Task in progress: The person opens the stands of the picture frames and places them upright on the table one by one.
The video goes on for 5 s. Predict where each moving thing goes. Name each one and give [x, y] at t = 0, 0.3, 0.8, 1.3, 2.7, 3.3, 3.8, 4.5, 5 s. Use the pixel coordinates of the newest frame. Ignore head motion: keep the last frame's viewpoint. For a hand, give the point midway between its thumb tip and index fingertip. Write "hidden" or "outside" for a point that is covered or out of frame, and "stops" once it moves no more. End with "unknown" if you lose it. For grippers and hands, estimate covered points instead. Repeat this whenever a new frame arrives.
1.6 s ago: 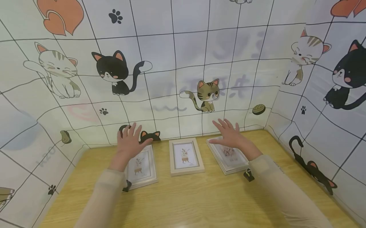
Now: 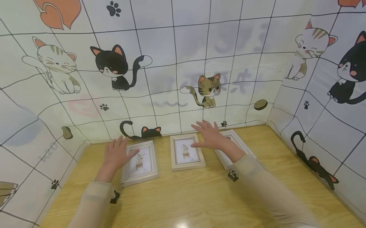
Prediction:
white picture frame with plant print: [140, 162] [140, 162] [140, 162] [140, 162] [142, 162] [143, 162] [147, 154] [149, 142] [152, 143]
left hand: [135, 144] [135, 146] [132, 150] [128, 161] [129, 161] [131, 156] [133, 150] [140, 147] [150, 154]
right hand: [194, 135] [185, 138] [177, 146] [175, 152] [170, 159] [170, 159] [169, 159] [168, 160] [165, 156]

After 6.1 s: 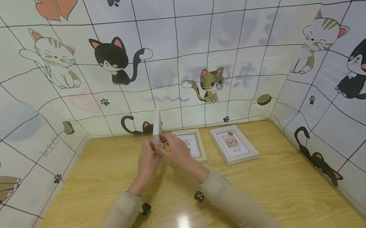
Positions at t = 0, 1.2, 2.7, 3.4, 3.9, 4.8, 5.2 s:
left hand: [159, 149] [156, 151] [157, 151] [153, 150] [149, 149] [146, 149] [143, 149]
right hand: [159, 142] [159, 142] [159, 143] [159, 143] [158, 142] [156, 142] [151, 142]

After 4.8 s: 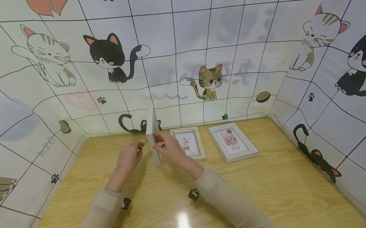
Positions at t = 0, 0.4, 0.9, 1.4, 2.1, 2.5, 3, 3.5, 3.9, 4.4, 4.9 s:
white picture frame with plant print: [153, 136] [149, 136] [144, 137] [140, 137] stops
left hand: [144, 147] [141, 148] [139, 150] [136, 151] [136, 151] [134, 152] [131, 151] [128, 149] [121, 144] [117, 133] [120, 133]
right hand: [154, 141] [149, 141] [142, 143] [138, 144] [141, 147] [154, 145] [166, 142] [174, 140] [178, 139] [181, 139] [183, 139]

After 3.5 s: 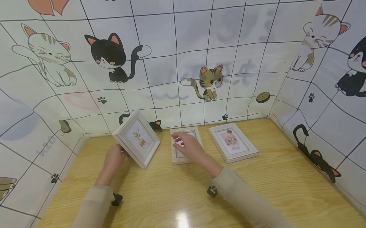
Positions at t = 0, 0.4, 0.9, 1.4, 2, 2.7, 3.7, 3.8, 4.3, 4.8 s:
left hand: [128, 148] [122, 144] [118, 132] [121, 133] [120, 130] [115, 125] [115, 123] [115, 123] [123, 119] [135, 116]
right hand: [174, 140] [178, 139] [182, 139] [184, 139] [187, 139] [190, 140] [193, 140] stops

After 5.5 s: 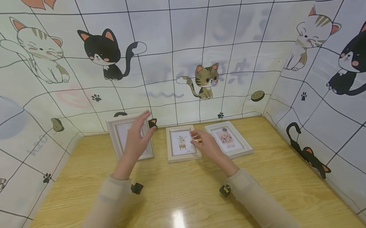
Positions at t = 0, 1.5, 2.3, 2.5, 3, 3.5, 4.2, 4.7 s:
light wood picture frame with plant print: [182, 143] [182, 143] [183, 143] [183, 143] [182, 143] [184, 144] [183, 141] [182, 134]
left hand: [155, 120] [172, 143] [172, 150] [171, 149] [170, 148] [173, 149] [171, 148] [171, 145]

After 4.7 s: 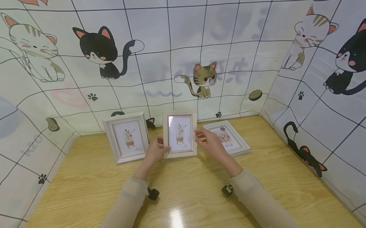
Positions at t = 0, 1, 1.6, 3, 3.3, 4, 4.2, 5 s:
light wood picture frame with plant print: [180, 134] [179, 134] [179, 134] [185, 134] [187, 134] [187, 133] stops
left hand: [169, 144] [172, 146] [173, 145] [176, 148] [179, 150] [181, 147] [181, 144] [186, 143]
right hand: [197, 136] [197, 136] [194, 136] [177, 138] [178, 138] [183, 139] [184, 138] [189, 135]

